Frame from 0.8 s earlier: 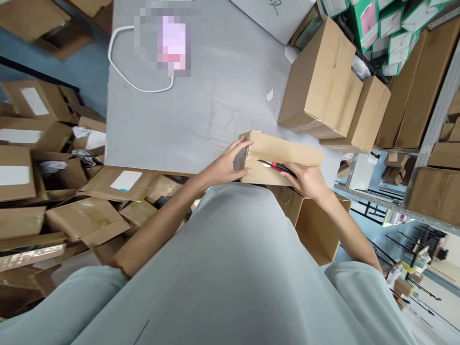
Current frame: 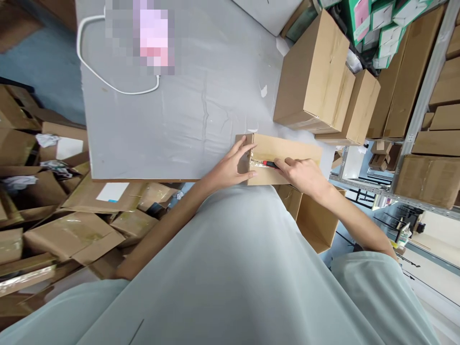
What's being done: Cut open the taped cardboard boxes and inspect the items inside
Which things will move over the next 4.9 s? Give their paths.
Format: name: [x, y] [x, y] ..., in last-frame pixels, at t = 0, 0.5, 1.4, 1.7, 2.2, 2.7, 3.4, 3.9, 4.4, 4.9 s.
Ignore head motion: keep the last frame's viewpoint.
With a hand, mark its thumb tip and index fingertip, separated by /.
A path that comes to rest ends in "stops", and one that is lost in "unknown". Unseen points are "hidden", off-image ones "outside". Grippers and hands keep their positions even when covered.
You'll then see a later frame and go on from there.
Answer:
long taped cardboard box: [279, 159] [279, 159] [270, 157] [265, 158] [257, 157] [281, 162] [293, 164] stops
red and black utility knife: [270, 164] [291, 163] [328, 158] [305, 161] [308, 154] [324, 157] [286, 177] [283, 176] [281, 173] [278, 170]
left hand: [258, 173]/[256, 144] [256, 171]/[251, 142] [261, 151]/[242, 138] [245, 143]/[236, 136] [209, 129]/[201, 133] unknown
right hand: [282, 167]/[280, 164] [311, 166]/[298, 164] [325, 161]/[326, 164] [302, 155]/[301, 161] [308, 156]/[300, 156] [323, 161]/[324, 154] [288, 187]/[287, 171] [285, 189]/[286, 171] [284, 191]/[285, 169] [281, 188]/[282, 167]

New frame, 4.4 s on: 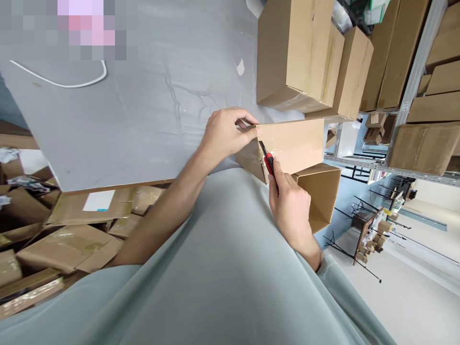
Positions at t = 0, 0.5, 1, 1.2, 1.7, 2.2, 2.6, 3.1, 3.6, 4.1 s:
long taped cardboard box: [285, 149] [284, 149] [286, 150] [286, 150] [278, 145] [288, 141] stops
red and black utility knife: [268, 161] [265, 158] [269, 187] [304, 180] [317, 153] [315, 153] [314, 149] [314, 147] [313, 143] [314, 166]
left hand: [258, 132]/[257, 128] [258, 133]/[258, 128] [256, 132]/[257, 127] [255, 133]/[255, 125] [242, 122]/[235, 112] [307, 134]/[308, 125] [308, 134]/[308, 124] [306, 135]/[305, 125] stops
right hand: [274, 180]/[273, 157] [271, 177]/[270, 154] [280, 205]/[272, 186] [305, 186]/[308, 169] [318, 158]/[314, 151] [316, 160]/[314, 150] [316, 158]/[314, 146] [317, 156]/[313, 144] [315, 157]/[313, 140] [319, 182]/[315, 166]

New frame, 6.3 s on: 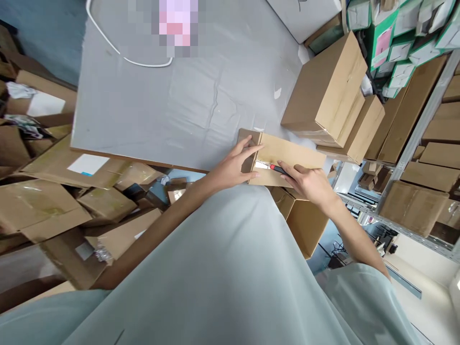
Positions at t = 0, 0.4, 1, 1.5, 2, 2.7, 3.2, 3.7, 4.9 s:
long taped cardboard box: [284, 161] [284, 160] [285, 160] [283, 159] [264, 160] [296, 152] stops
red and black utility knife: [277, 169] [275, 167] [291, 166] [327, 175] [305, 168] [330, 169] [303, 168] [289, 169] [270, 190]
left hand: [258, 174]/[263, 146] [259, 174]/[263, 146] [259, 171]/[259, 142] [266, 166]/[253, 137] [249, 160]/[219, 123] [243, 149]/[234, 123] [265, 126]/[261, 114] [272, 126]/[273, 119] [269, 125]/[270, 116]
right hand: [283, 175]/[279, 162] [283, 173]/[276, 159] [310, 172]/[295, 163] [330, 179]/[327, 174] [306, 165]/[298, 172] [332, 173]/[327, 168] [307, 178]/[308, 165] [288, 178]/[293, 161] [277, 210]/[274, 180]

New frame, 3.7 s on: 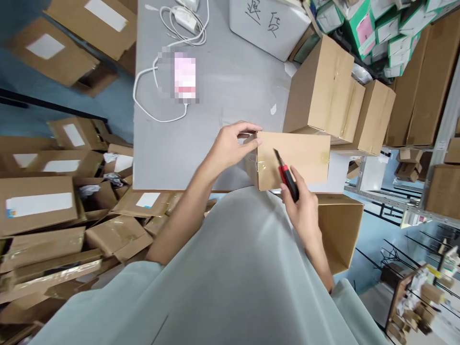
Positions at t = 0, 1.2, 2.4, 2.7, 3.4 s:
red and black utility knife: [287, 176] [264, 198] [345, 161] [353, 164] [351, 161]
left hand: [262, 141]/[263, 133] [258, 141]/[259, 132] [316, 161]/[319, 150] stops
right hand: [286, 185]/[290, 167] [280, 218]/[274, 189] [317, 166]/[323, 155] [328, 171]/[328, 155] [325, 169]/[324, 153]

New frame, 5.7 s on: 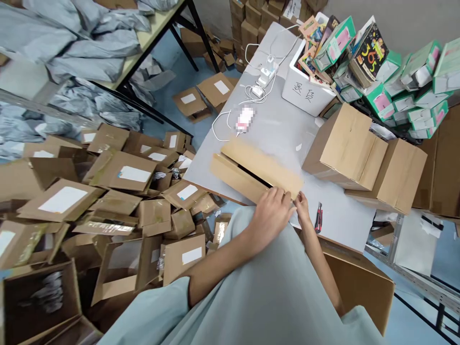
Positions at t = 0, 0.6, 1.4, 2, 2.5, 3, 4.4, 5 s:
long taped cardboard box: [256, 174] [263, 182] [265, 186] [265, 187] [265, 188] [260, 184] stops
green and pink product box: hidden hidden [262, 189] [264, 186] [265, 185] [269, 186] [311, 205] [312, 189]
left hand: [293, 206]/[290, 197] [228, 168]/[223, 165] [253, 175]/[261, 169] unknown

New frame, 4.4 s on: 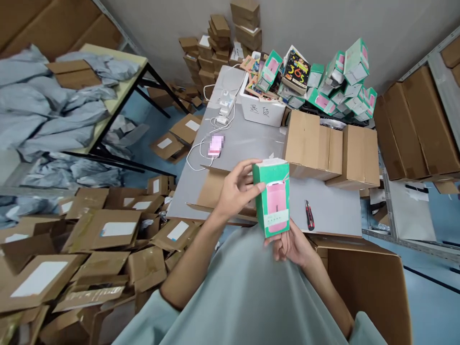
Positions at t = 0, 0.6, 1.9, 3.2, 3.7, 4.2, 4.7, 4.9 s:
green and pink product box: [272, 198] [271, 185] [279, 174] [279, 181] [282, 174] [281, 180] [279, 185] [276, 182]
left hand: [267, 185]/[261, 163] [264, 168]/[251, 151] [279, 202]/[269, 187] [267, 209]/[265, 193] [274, 204]/[261, 184] [270, 207]/[263, 191] stops
right hand: [285, 212]/[265, 231] [274, 217]/[289, 195] [277, 195]/[297, 173] [278, 197]/[293, 170] [272, 193]/[299, 171] [279, 197]/[289, 171] [273, 200]/[287, 171] [273, 199]/[284, 172]

